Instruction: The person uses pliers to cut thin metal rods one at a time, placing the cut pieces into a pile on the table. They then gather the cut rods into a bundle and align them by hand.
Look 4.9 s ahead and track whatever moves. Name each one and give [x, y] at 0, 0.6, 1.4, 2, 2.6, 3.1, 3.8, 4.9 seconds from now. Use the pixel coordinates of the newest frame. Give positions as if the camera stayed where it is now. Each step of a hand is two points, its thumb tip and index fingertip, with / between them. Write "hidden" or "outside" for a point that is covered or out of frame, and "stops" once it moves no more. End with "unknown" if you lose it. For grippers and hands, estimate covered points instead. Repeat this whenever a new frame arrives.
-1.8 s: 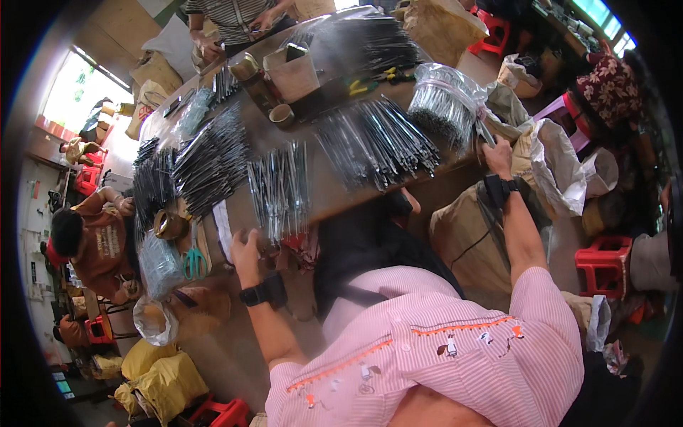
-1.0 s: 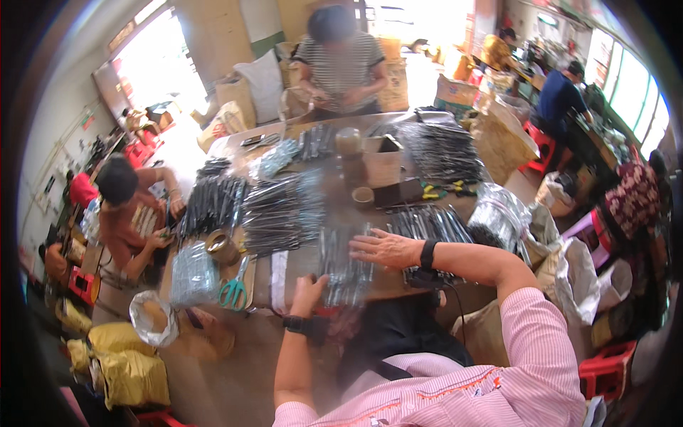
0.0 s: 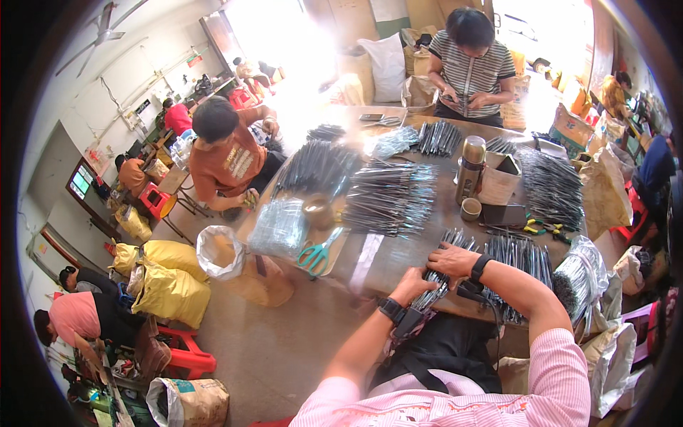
bundle of thin dark metal rods: [441, 272] [424, 287] [405, 304] [414, 288] [467, 248] [460, 262] [466, 267] [468, 268]
left hand: [436, 285]/[430, 276] [450, 339]/[446, 335] [407, 318]/[410, 318] [424, 292]/[418, 283] [475, 280]/[456, 232] [465, 288]/[454, 256] [467, 286]/[460, 265] [467, 288]/[460, 274]
right hand: [453, 288]/[433, 268] [427, 299]/[421, 285] [410, 318]/[404, 303] [417, 300]/[412, 280] [460, 261]/[464, 237] [451, 270]/[457, 250] [454, 284]/[464, 250] [454, 283]/[458, 266]

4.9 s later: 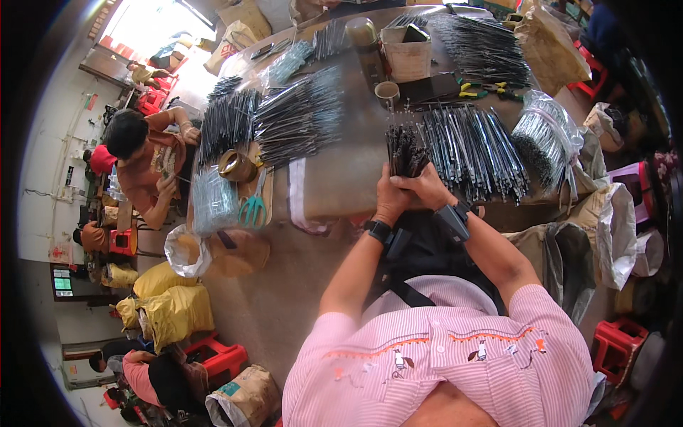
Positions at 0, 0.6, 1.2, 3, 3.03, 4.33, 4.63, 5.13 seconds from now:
bundle of thin dark metal rods: [408, 156] [405, 195] [417, 237] [419, 255] [419, 255] [395, 237] [401, 241] [406, 242]
left hand: [415, 177]/[402, 166] [410, 248]/[406, 232] [406, 293]/[408, 272] [401, 316]/[405, 300] [401, 316]/[405, 300] [392, 292]/[394, 283] [400, 292]/[400, 286] [397, 300]/[399, 286]
right hand: [392, 179]/[390, 159] [423, 224]/[421, 186] [457, 216]/[455, 206] [461, 233]/[464, 232] [461, 232]/[463, 232] [418, 385]/[428, 372] [428, 399]/[434, 391] [509, 232]/[510, 223]

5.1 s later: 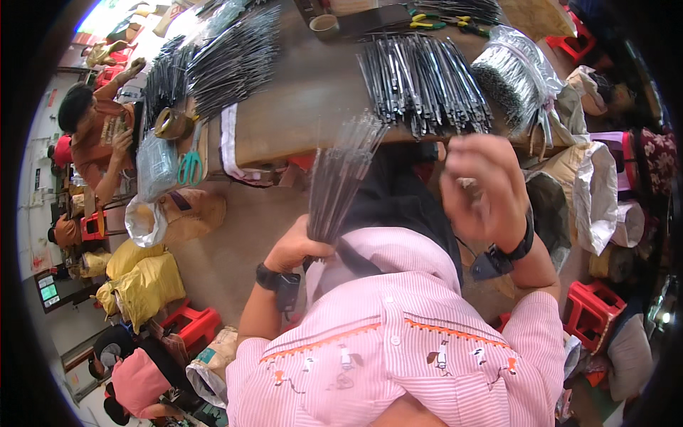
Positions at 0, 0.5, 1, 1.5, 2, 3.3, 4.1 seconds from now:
bundle of thin dark metal rods: [339, 184] [358, 188] [363, 191] [361, 194] [375, 195] [379, 200] [381, 202]
left hand: [331, 251]/[336, 234] [340, 262]/[346, 241] [337, 264]/[342, 246] [333, 264]/[339, 245] [335, 246]/[336, 218] [329, 239]/[326, 212] [336, 246]/[332, 225]
right hand: [453, 167]/[451, 153] [407, 161]/[405, 148] [411, 170]/[411, 156] [404, 169]/[406, 154] [428, 161]/[430, 154] [428, 192]/[430, 190] [466, 173]/[465, 165]

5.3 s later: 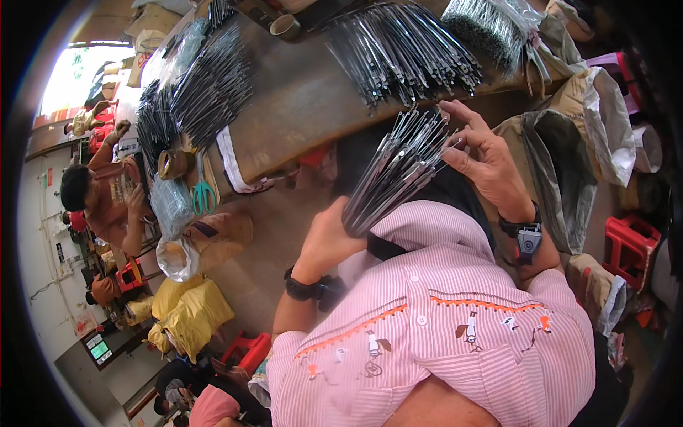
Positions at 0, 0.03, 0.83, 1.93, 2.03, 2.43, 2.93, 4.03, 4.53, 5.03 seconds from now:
bundle of thin dark metal rods: [393, 176] [393, 176] [394, 175] [396, 181] [396, 181] [396, 180] [397, 181] [406, 208] stops
left hand: [362, 235]/[356, 212] [363, 235]/[356, 212] [363, 230]/[348, 212] [360, 220]/[347, 201] [359, 220]/[348, 200] [357, 216]/[347, 201] [358, 216]/[348, 201] [364, 237]/[360, 219] stops
right hand: [446, 156]/[444, 150] [445, 155]/[443, 149] [469, 143]/[468, 139] [446, 156]/[450, 154] [448, 155]/[454, 154] [454, 159]/[458, 151] [456, 164]/[463, 156] [450, 198]/[453, 189] [449, 194]/[451, 186] [431, 196]/[433, 190]

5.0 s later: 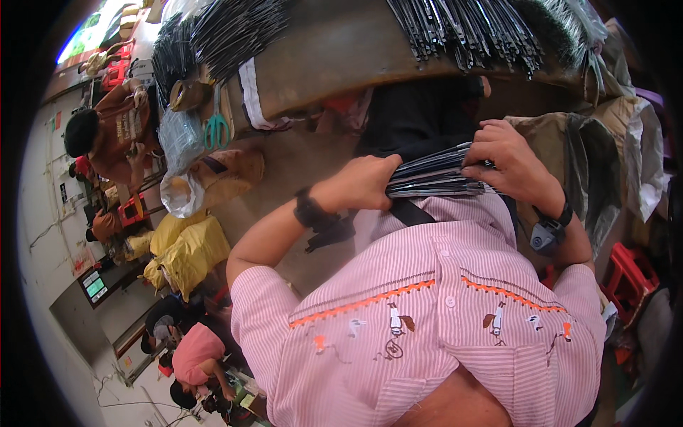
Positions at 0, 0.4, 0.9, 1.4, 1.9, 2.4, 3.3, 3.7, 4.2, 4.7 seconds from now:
bundle of thin dark metal rods: [435, 175] [437, 173] [439, 172] [447, 172] [443, 162] [439, 154] [437, 150] stops
left hand: [388, 202]/[391, 176] [389, 201]/[391, 175] [389, 199]/[391, 172] [391, 195]/[393, 170] [385, 184]/[385, 163] [379, 181]/[379, 151] [377, 177]/[374, 146] stops
right hand: [472, 169]/[475, 164] [480, 163]/[481, 156] [493, 156]/[498, 153] [515, 140]/[517, 132] [503, 154]/[505, 140] [496, 147]/[501, 140] [498, 138]/[497, 134] [521, 136]/[523, 127] [504, 144]/[506, 133] [522, 148]/[525, 134]

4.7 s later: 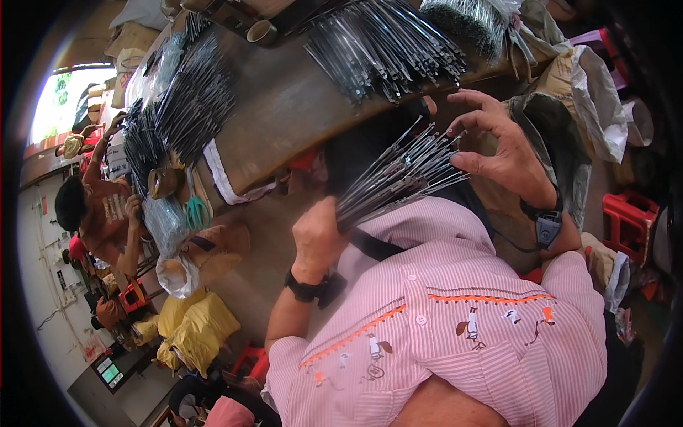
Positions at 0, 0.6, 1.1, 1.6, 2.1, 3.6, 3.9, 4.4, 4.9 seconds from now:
bundle of thin dark metal rods: [393, 179] [395, 184] [401, 185] [399, 188] [403, 189] [401, 186] [402, 187] [401, 189] [387, 185]
left hand: [345, 220]/[335, 198] [348, 224]/[338, 198] [352, 223]/[341, 197] [350, 225]/[340, 200] [350, 226]/[342, 200] [367, 235]/[354, 215] [366, 237]/[355, 216] [368, 244]/[364, 216] [367, 260]/[376, 231]
right hand: [459, 156]/[459, 142] [449, 168]/[451, 157] [470, 158]/[467, 149] [458, 157]/[458, 159] [469, 150]/[467, 156] [450, 148]/[448, 146] [449, 148]/[449, 145] [460, 147]/[445, 138] [439, 152]/[438, 150]

